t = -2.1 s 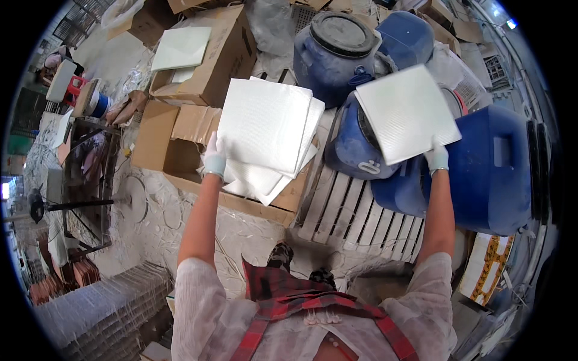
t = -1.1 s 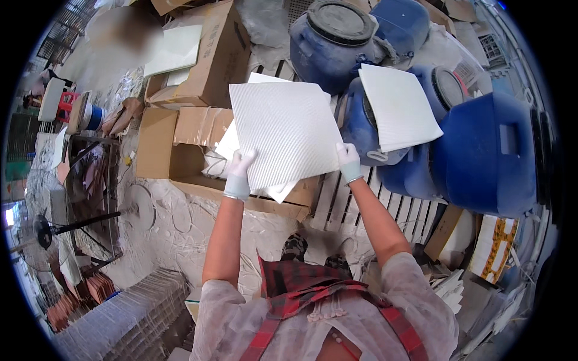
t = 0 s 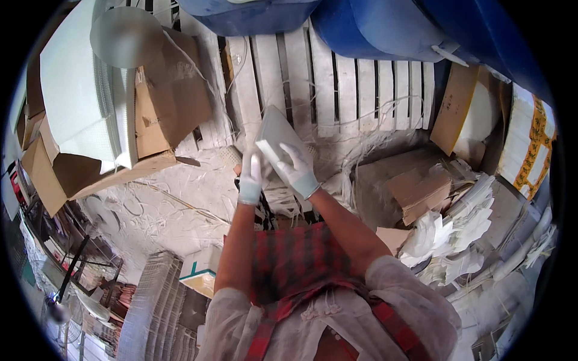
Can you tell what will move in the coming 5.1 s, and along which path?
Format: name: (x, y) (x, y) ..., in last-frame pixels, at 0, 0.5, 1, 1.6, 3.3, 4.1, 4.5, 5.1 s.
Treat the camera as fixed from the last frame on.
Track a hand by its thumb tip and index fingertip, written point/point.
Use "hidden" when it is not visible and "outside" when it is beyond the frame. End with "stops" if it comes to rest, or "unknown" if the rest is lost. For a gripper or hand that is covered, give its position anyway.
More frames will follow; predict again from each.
white ribbed square sheet stack: (282, 144) (296, 149) (295, 138) (288, 138) (301, 124) (293, 121) (296, 125) (299, 123)
left hand: (264, 160)/(260, 149) (284, 126)/(284, 116) (280, 129)/(279, 121) (276, 125)/(282, 129) (175, 130)/(145, 107) (140, 133)/(108, 125) (147, 136)/(109, 128) (187, 134)/(155, 119)
right hand: (281, 163)/(283, 144) (297, 146)/(302, 127) (293, 126)/(294, 114) (283, 135)/(286, 121) (348, 137)/(342, 134) (325, 114)/(327, 113) (297, 87)/(307, 85) (274, 152)/(277, 148)

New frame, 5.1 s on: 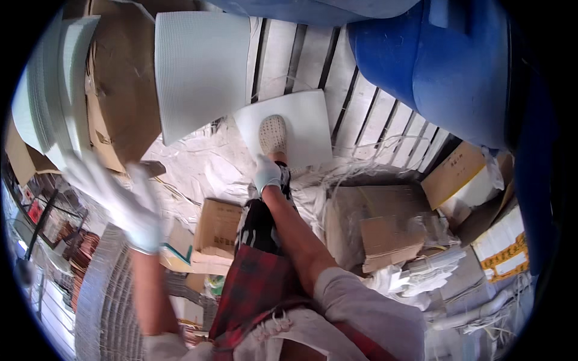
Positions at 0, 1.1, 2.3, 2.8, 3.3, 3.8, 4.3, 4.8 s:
white ribbed square sheet stack: (291, 129) (292, 125) (278, 143) (300, 101) (308, 108) (312, 115) (304, 119) (294, 123)
left hand: (146, 161)/(108, 142) (277, 137)/(282, 120) (198, 275)/(189, 266) (195, 264)/(187, 253) (300, 91)/(309, 69) (301, 87)/(311, 76) (294, 150)/(280, 117) (239, 167)/(233, 140)
right hand: (255, 154)/(260, 150) (295, 148)/(302, 133) (316, 133)/(320, 128) (332, 135)/(337, 133) (341, 76)/(351, 67) (342, 102)/(350, 96) (341, 108)/(347, 101) (329, 107)/(330, 98)

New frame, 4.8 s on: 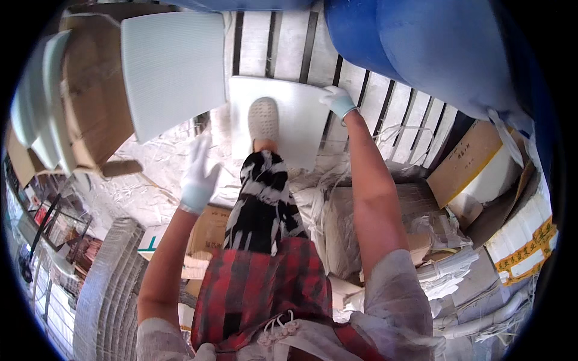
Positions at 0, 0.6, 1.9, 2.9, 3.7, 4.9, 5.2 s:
white ribbed square sheet stack: (282, 119) (282, 125) (276, 131) (291, 146) (279, 108) (270, 110) (256, 104)
left hand: (217, 162)/(208, 134) (276, 108)/(282, 95) (175, 244)/(165, 228) (187, 243)/(176, 229) (263, 90)/(277, 67) (221, 75)/(231, 53) (224, 112)/(226, 86)
right hand: (318, 100)/(320, 91) (291, 128)/(296, 112) (310, 129)/(315, 123) (332, 171)/(330, 162) (324, 83)/(325, 72) (301, 84)/(309, 59) (263, 104)/(263, 79)

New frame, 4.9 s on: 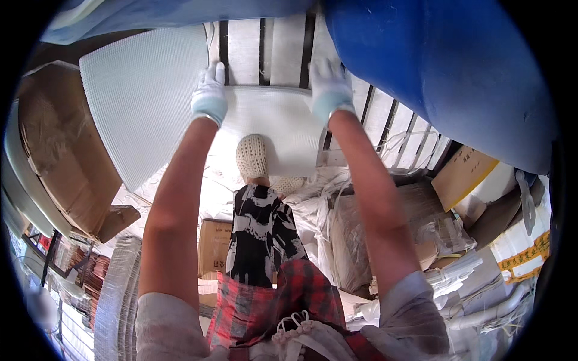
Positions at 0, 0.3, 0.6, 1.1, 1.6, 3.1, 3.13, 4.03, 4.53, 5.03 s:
white ribbed square sheet stack: (271, 129) (258, 123) (270, 122) (272, 123) (269, 123) (262, 148) (262, 146) (268, 120) hidden hidden
left hand: (213, 92)/(221, 66) (220, 134)/(220, 106) (228, 173)/(227, 144) (236, 103)/(234, 90) (233, 123)/(228, 100) (237, 189)/(228, 162) (240, 186)/(229, 160) (172, 295)/(171, 258) unknown
right hand: (303, 98)/(311, 69) (262, 123)/(260, 96) (272, 170)/(269, 153) (305, 109)/(304, 97) (295, 132)/(301, 116) (270, 190)/(280, 161) (270, 182)/(282, 153) outside/(397, 337) unknown

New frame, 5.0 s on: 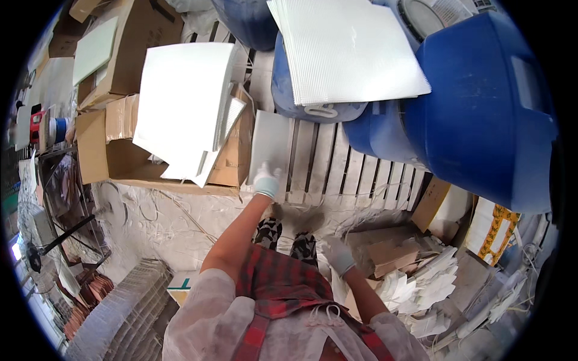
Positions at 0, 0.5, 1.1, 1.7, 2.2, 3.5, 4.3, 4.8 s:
white ribbed square sheet stack: (270, 144) (278, 152) (306, 186) (329, 189) (318, 176) (319, 171) (308, 169) (299, 172)
left hand: (275, 165)/(267, 155) (276, 154)/(265, 157) (321, 237)/(318, 225) (325, 229)/(324, 216) (307, 177)/(309, 163) (318, 170)/(321, 165) (300, 189)/(303, 174) (282, 162)/(276, 148)
right hand: (323, 247)/(324, 239) (316, 257)/(318, 249) (322, 184)/(324, 183) (338, 193)/(341, 185) (329, 166)/(332, 158) (326, 177)/(327, 170) (315, 181)/(319, 174) (280, 152)/(281, 151)

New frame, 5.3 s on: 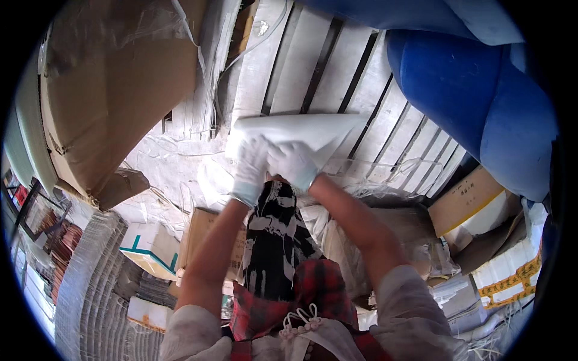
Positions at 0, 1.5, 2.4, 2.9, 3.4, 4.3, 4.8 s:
white ribbed square sheet stack: (289, 137) (311, 141) (316, 153) (326, 147) (322, 140) (309, 143) outside
left hand: (258, 157)/(262, 136) (209, 227)/(201, 209) (273, 153)/(277, 135) (270, 118)/(274, 82) (315, 112)/(314, 93) (277, 169)/(275, 145) (213, 262)/(191, 220)
right hand: (270, 158)/(268, 149) (324, 152)/(328, 138) (276, 168)/(280, 152) (307, 106)/(305, 98) (342, 123)/(349, 121) (326, 130)/(333, 112) (363, 272)/(366, 251)

